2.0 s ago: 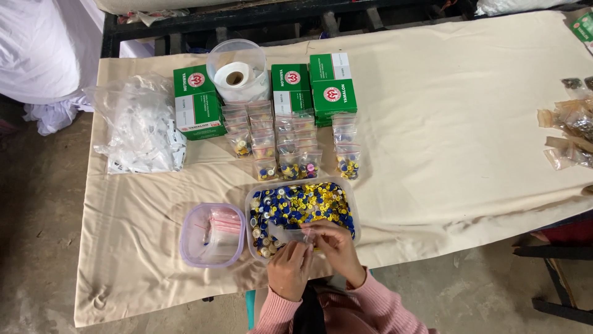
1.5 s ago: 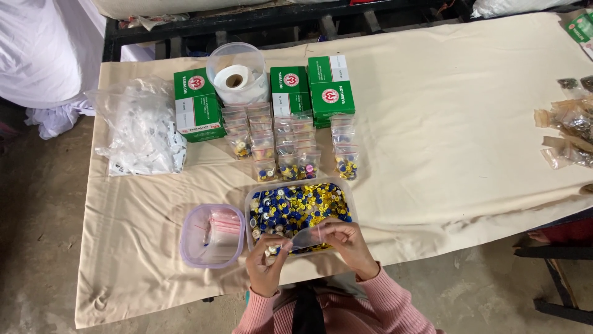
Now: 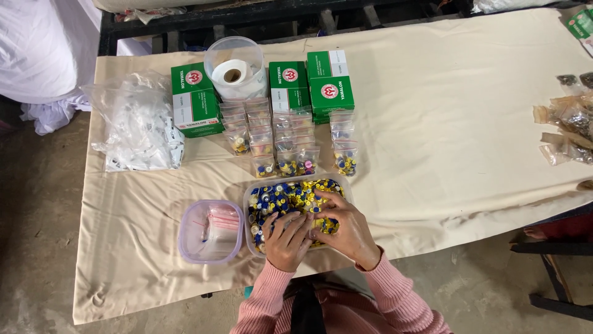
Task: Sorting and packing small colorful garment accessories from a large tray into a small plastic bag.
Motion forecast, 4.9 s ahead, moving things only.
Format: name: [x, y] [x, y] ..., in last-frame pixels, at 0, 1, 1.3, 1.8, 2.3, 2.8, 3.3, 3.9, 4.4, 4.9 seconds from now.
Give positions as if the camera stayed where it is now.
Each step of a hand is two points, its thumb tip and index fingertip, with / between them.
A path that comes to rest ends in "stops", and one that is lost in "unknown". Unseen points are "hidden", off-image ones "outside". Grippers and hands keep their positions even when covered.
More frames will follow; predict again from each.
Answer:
small clear zip bag: [300, 227] [299, 224] [298, 225] [283, 226] [285, 226] [289, 226] [289, 226] [282, 225] [283, 225] [289, 226]
small gold button: hidden hidden hidden hidden hidden [318, 215] [299, 219] hidden hidden hidden
left hand: [307, 225]/[315, 217] [312, 226]/[311, 214] [299, 227]/[302, 213] [300, 220]/[280, 204] [304, 222]/[284, 204] [305, 223]/[289, 207] [303, 223]/[290, 208] [299, 223]/[283, 207] [299, 223]/[283, 205] [304, 224]/[291, 207]
right hand: [310, 232]/[315, 221] [306, 231]/[314, 223] [305, 227]/[308, 222] [301, 236]/[306, 230] [300, 238]/[305, 234] [315, 213]/[314, 212] [301, 218]/[300, 216] [312, 223]/[307, 213] [305, 226]/[304, 223] [308, 216]/[306, 210]

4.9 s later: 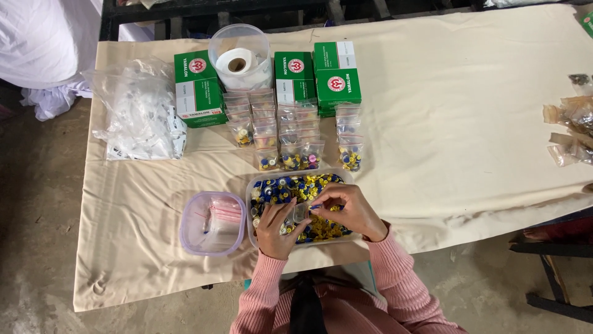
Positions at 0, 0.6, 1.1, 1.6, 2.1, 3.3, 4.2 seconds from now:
small blue button: [316, 207] [304, 211] hidden hidden hidden hidden hidden
right hand: [313, 209]/[312, 203] [303, 213]/[300, 207] [302, 217]/[299, 206] [297, 210]/[296, 197] [314, 208]/[312, 208] [311, 209]/[310, 204] [301, 209]/[298, 205]

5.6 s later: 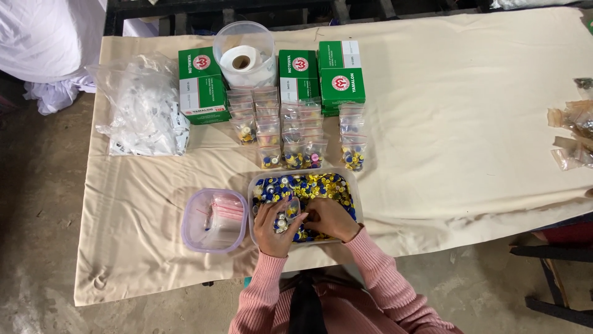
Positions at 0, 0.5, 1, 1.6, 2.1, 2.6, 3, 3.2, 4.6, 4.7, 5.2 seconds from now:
right hand: [304, 222]/[306, 216] [308, 212]/[308, 212] [312, 207]/[308, 203] [308, 208]/[301, 203] [301, 208]/[294, 204] [299, 210]/[294, 198] [307, 194]/[304, 192] [302, 205]/[301, 200] [302, 206]/[296, 199] [300, 209]/[293, 201] [315, 203]/[312, 205]

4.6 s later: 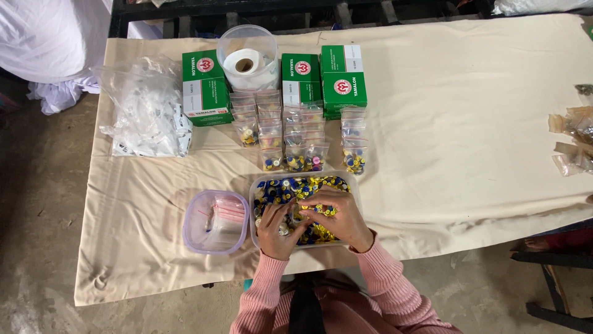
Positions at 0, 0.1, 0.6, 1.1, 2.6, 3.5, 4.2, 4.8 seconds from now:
right hand: [303, 208]/[297, 201] [301, 212]/[295, 204] [316, 205]/[313, 208] [309, 221]/[308, 221] [307, 207]/[304, 203] [309, 210]/[303, 207] [307, 208]/[298, 203] [309, 211]/[301, 200]

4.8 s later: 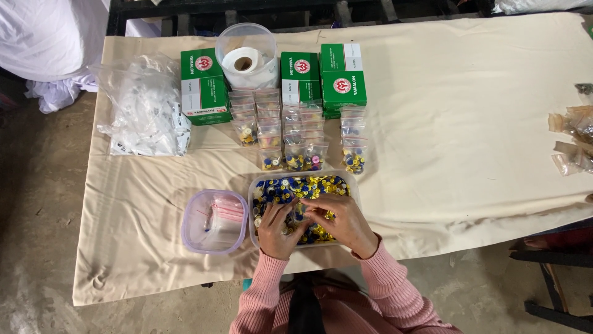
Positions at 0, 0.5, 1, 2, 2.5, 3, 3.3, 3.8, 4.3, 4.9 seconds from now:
small blue button: hidden hidden hidden hidden hidden hidden hidden hidden [322, 194] [309, 205]
right hand: [308, 211]/[300, 200] [314, 199]/[310, 196] [310, 215]/[309, 213] [308, 211]/[305, 206] [310, 209]/[305, 202] [309, 196]/[307, 192] [313, 197]/[309, 188] [303, 204]/[304, 205] [316, 197]/[317, 192] [307, 206]/[305, 202]

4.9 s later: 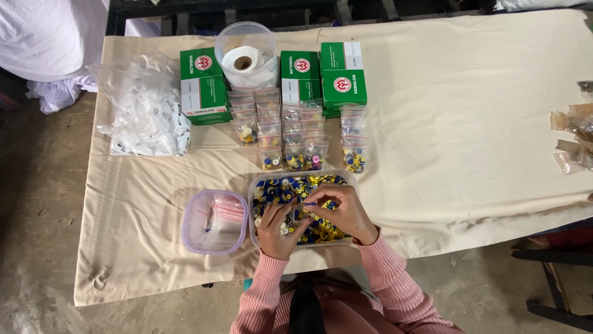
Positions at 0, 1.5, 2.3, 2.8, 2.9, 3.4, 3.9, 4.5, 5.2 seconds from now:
small blue button: hidden hidden hidden [323, 202] [318, 202] [308, 206] hidden hidden hidden
right hand: [307, 206]/[304, 202] [310, 206]/[308, 202] [312, 227]/[313, 223] [321, 205]/[318, 203] [315, 206]/[312, 203] [303, 208]/[299, 206] [310, 201]/[308, 196] [322, 208]/[317, 208] [328, 187]/[323, 181]

